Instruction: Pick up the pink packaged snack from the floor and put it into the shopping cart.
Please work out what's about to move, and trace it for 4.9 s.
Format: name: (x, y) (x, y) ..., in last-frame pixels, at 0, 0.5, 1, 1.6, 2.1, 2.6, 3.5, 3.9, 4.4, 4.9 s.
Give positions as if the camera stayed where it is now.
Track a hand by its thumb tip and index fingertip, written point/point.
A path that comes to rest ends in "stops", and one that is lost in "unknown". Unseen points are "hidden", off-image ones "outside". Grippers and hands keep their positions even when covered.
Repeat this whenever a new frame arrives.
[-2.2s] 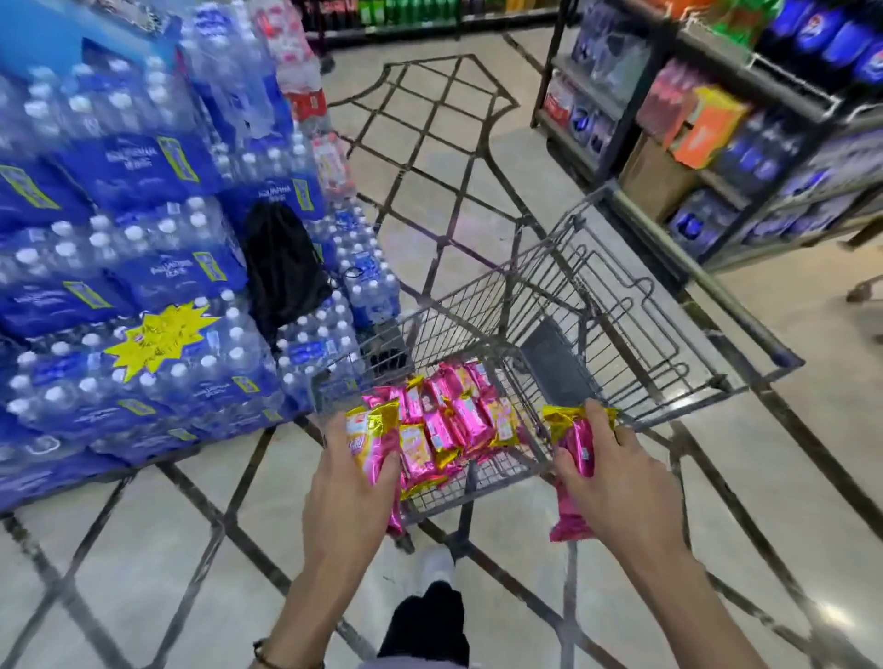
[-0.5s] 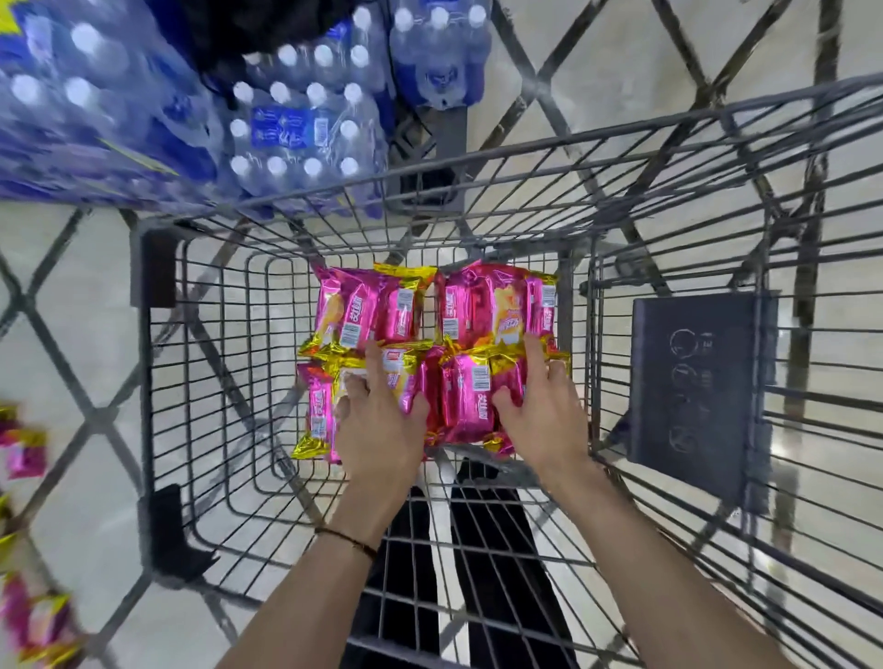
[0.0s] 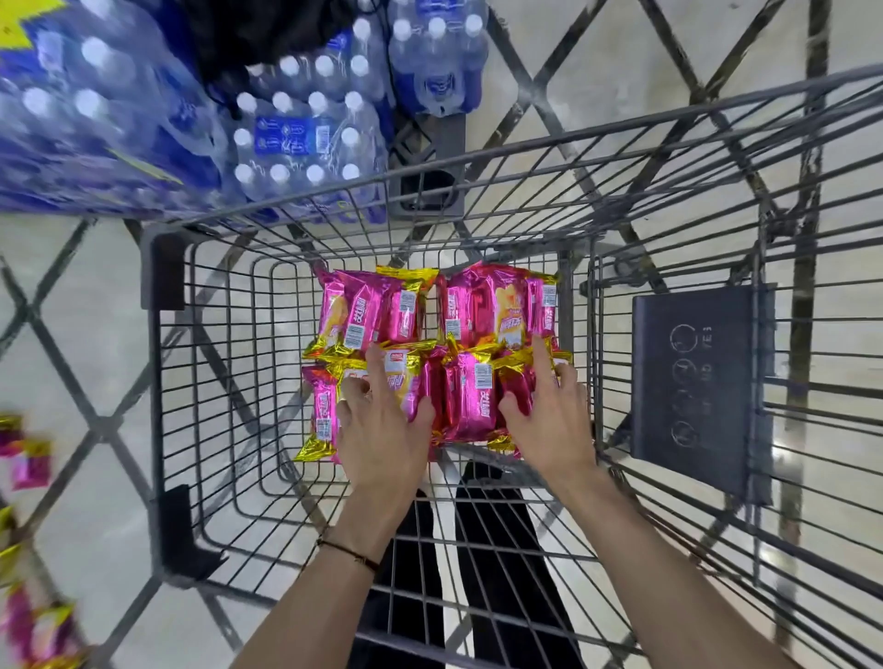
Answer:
left hand: (427, 400)/(369, 346) (401, 417)/(347, 363) (155, 575)/(153, 447) unknown
right hand: (509, 392)/(542, 331) (521, 416)/(556, 354) (466, 527)/(497, 408) unknown

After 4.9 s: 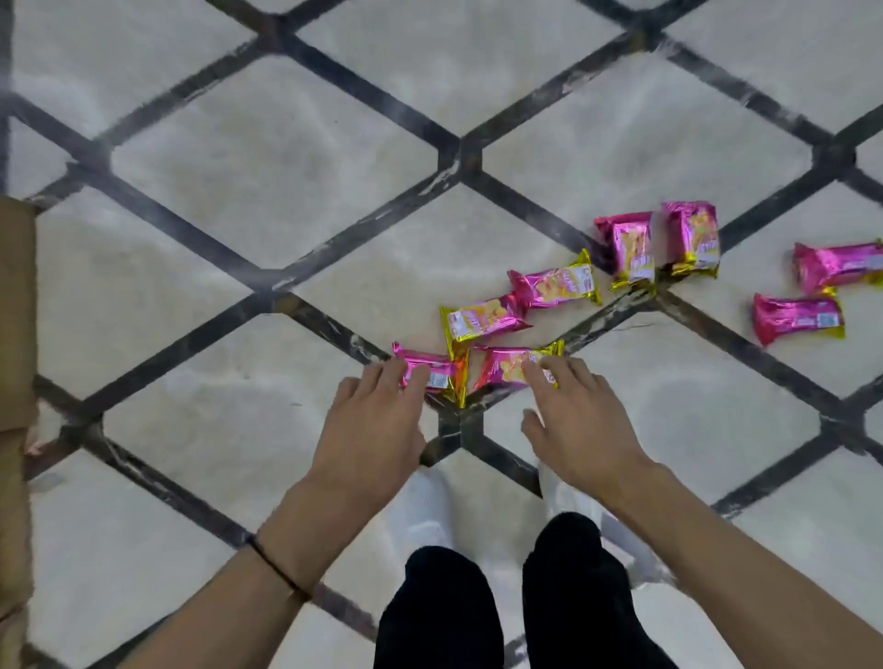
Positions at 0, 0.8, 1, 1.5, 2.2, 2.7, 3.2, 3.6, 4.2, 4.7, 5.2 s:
pink and gold snack packet: (430, 372) (434, 398) (434, 409) hidden hidden hidden hidden hidden hidden hidden hidden
pink and gold snack packet: (516, 366) (521, 381) (551, 390) hidden hidden hidden hidden hidden hidden hidden hidden
left hand: (397, 444)/(413, 381) (411, 417)/(417, 385) (412, 444)/(404, 399) unknown
right hand: (537, 421)/(532, 375) (544, 408)/(533, 363) (574, 425)/(567, 363) unknown

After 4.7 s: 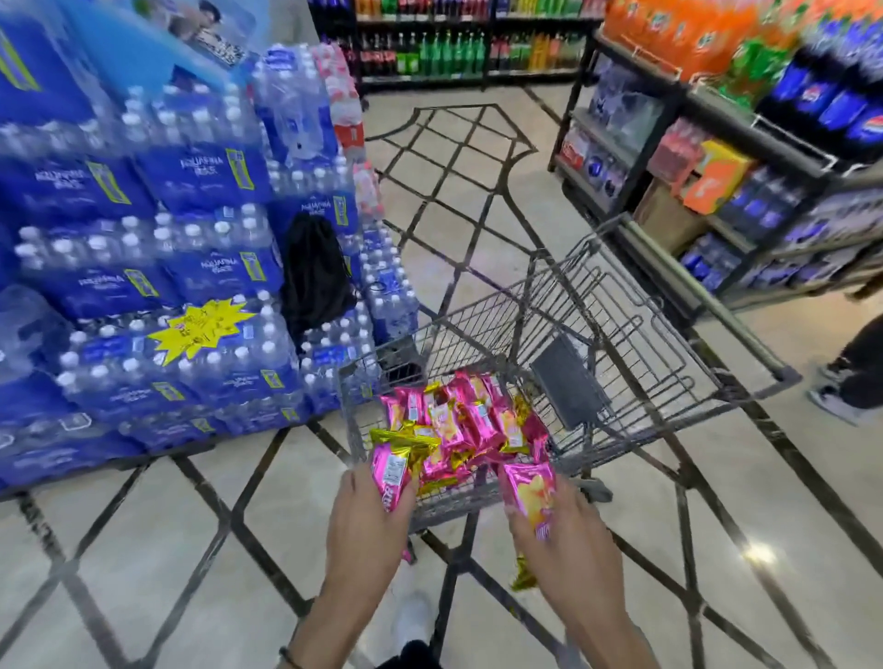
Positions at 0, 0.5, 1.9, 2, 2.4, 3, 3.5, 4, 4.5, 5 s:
pink and gold snack packet: (393, 469) (409, 414) (395, 466) (394, 466) (393, 462) (401, 461) (401, 461) hidden hidden hidden
pink and gold snack packet: (531, 495) (529, 402) (509, 414) (509, 414) (508, 410) (524, 404) (524, 404) hidden hidden hidden
left hand: (412, 476)/(384, 477) (426, 406)/(397, 413) (412, 457)/(387, 469) (412, 457)/(386, 468) (407, 458)/(381, 465) (411, 433)/(388, 430) (387, 428)/(364, 406) (310, 562)/(251, 557) outside outside
right hand: (509, 501)/(544, 476) (515, 398)/(543, 390) (496, 414)/(515, 401) (496, 414)/(516, 400) (495, 415)/(518, 395) (489, 399)/(503, 380) (462, 408)/(462, 375) (370, 472)/(340, 440) outside outside

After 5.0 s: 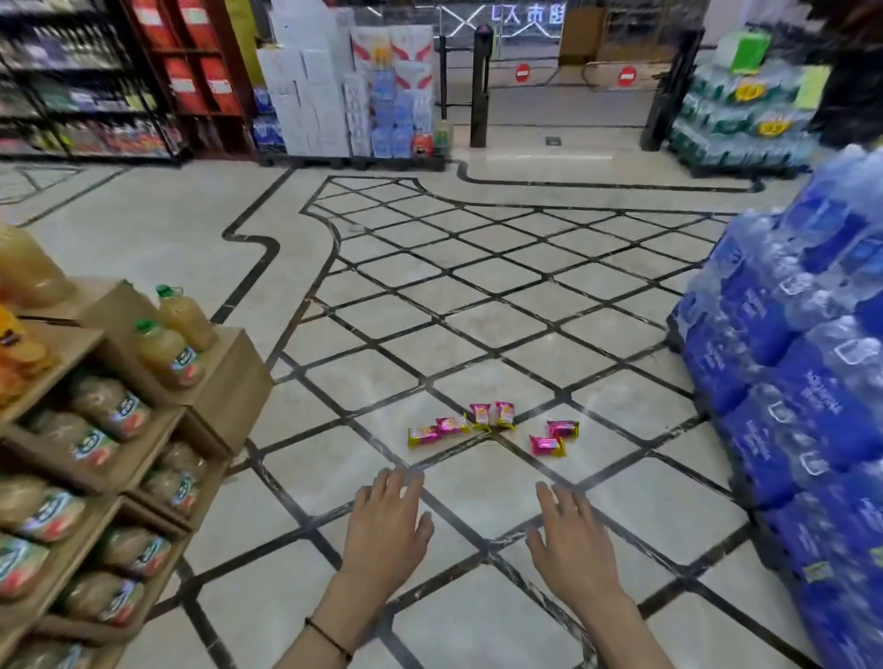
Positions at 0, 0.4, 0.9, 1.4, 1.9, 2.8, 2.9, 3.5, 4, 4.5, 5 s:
pink and gold snack packet: (424, 435) (424, 435) (424, 435) (424, 435) (424, 435) (426, 427) (421, 417) (422, 319) (430, 254) (458, 236) (531, 265)
pink and gold snack packet: (453, 425) (453, 425) (453, 425) (453, 425) (453, 425) (447, 423) (448, 414) (458, 315) (482, 249) (511, 243) (582, 303)
left hand: (424, 526)/(417, 490) (424, 442)/(421, 418) (432, 384)/(428, 359) (412, 365)/(412, 352) (420, 417)/(420, 403) (420, 438)/(417, 425) (420, 427)/(414, 416) (427, 330)/(418, 315) (437, 267)/(424, 252) (464, 250)/(452, 234) (529, 280)/(525, 259)
right hand: (529, 530)/(539, 492) (507, 447)/(514, 423) (506, 391)/(508, 373) (478, 369)/(478, 356) (461, 415)/(459, 403) (453, 428)/(452, 416) (453, 422)/(455, 410) (456, 323)/(467, 311) (476, 260)/(491, 246) (499, 252)/(522, 242) (562, 302)/(588, 305)

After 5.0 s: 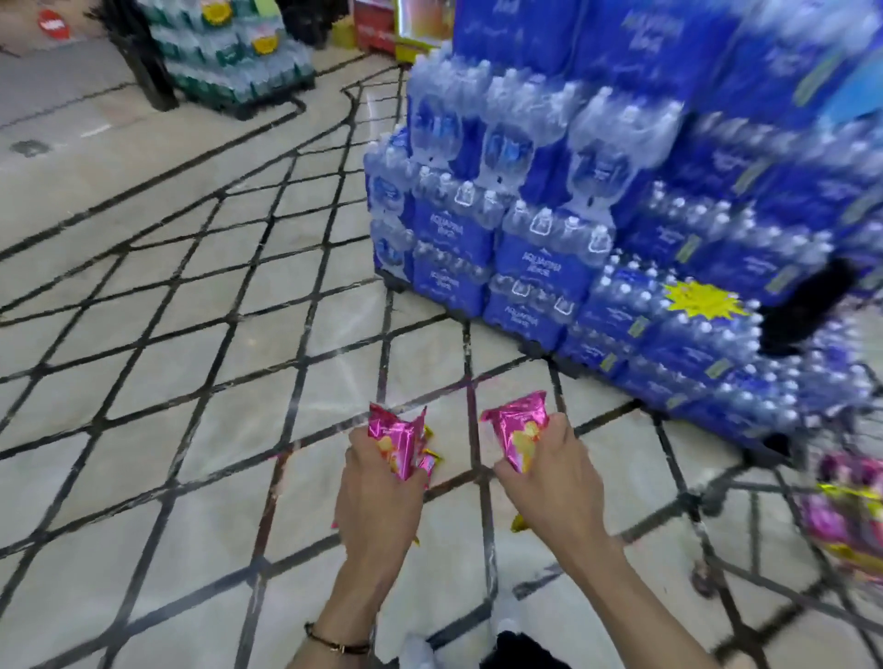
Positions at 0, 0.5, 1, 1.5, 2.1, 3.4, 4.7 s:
pink and gold snack packet: (396, 441) (749, 517) outside outside outside (860, 498) hidden
pink and gold snack packet: (520, 432) outside outside outside outside outside hidden
left hand: (419, 463)/(381, 444) (776, 564)/(750, 521) outside outside outside outside/(840, 489) outside
right hand: (501, 455)/(542, 435) outside outside outside outside outside outside

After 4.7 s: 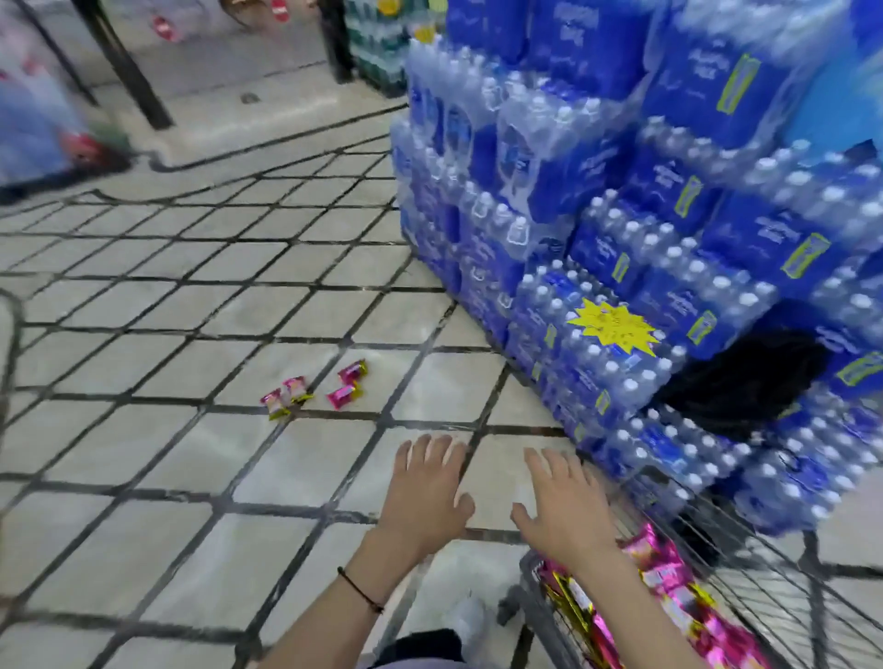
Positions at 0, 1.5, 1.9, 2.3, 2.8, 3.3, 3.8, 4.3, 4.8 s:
pink and gold snack packet: (275, 404) (275, 404) (275, 404) (275, 404) (275, 404) (275, 404) (272, 401) (254, 397) (208, 344)
pink and gold snack packet: (297, 390) (297, 390) (297, 390) (297, 390) (297, 390) (297, 390) (295, 387) (292, 380) (260, 323)
left hand: (463, 501)/(458, 458) (186, 367)/(175, 362) (183, 316)/(176, 313) (189, 312)/(187, 312) (227, 350)/(217, 354) (270, 395)/(253, 399) (280, 398)/(257, 397) (261, 397)/(240, 391) (216, 342)/(189, 334)
right hand: (516, 515)/(532, 469) (223, 361)/(231, 338) (229, 317)/(234, 306) (233, 324)/(237, 316) (258, 347)/(263, 342) (297, 390)/(307, 381) (285, 394)/(301, 383) (284, 386)/(296, 375) (252, 330)/(262, 319)

